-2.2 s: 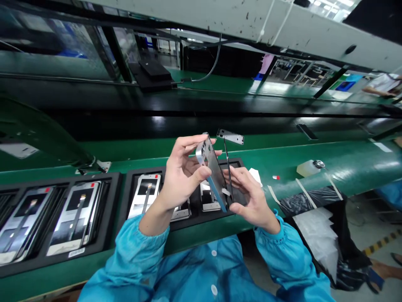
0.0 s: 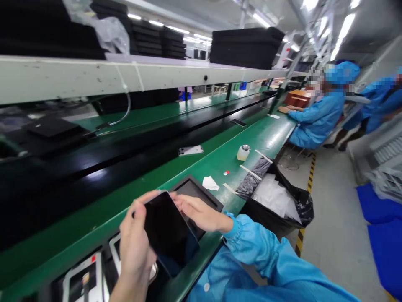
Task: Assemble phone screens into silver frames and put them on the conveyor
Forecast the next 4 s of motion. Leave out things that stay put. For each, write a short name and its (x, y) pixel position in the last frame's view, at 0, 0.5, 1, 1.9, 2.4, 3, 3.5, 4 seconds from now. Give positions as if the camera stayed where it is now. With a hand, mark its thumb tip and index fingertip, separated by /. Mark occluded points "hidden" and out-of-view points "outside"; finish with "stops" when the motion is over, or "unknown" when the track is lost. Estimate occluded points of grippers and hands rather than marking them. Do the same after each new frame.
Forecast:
silver phone with black screen: (168, 232) (142, 221) (140, 221) (148, 221) (184, 234) (183, 151) (193, 148) (193, 148)
silver phone frame: (191, 150) (191, 150) (191, 150) (191, 150) (191, 150) (191, 150) (191, 150) (202, 136)
left hand: (143, 195)/(156, 194) (82, 202)/(113, 193) (54, 224)/(108, 199) (73, 209)/(119, 192) (179, 192)/(191, 196) (172, 135)/(173, 139) (195, 136)/(190, 132) (203, 139)/(197, 130)
right hand: (182, 207)/(180, 220) (174, 227)/(189, 248) (168, 234)/(192, 255) (177, 227)/(189, 245) (195, 191)/(174, 203) (219, 175)/(204, 176) unknown

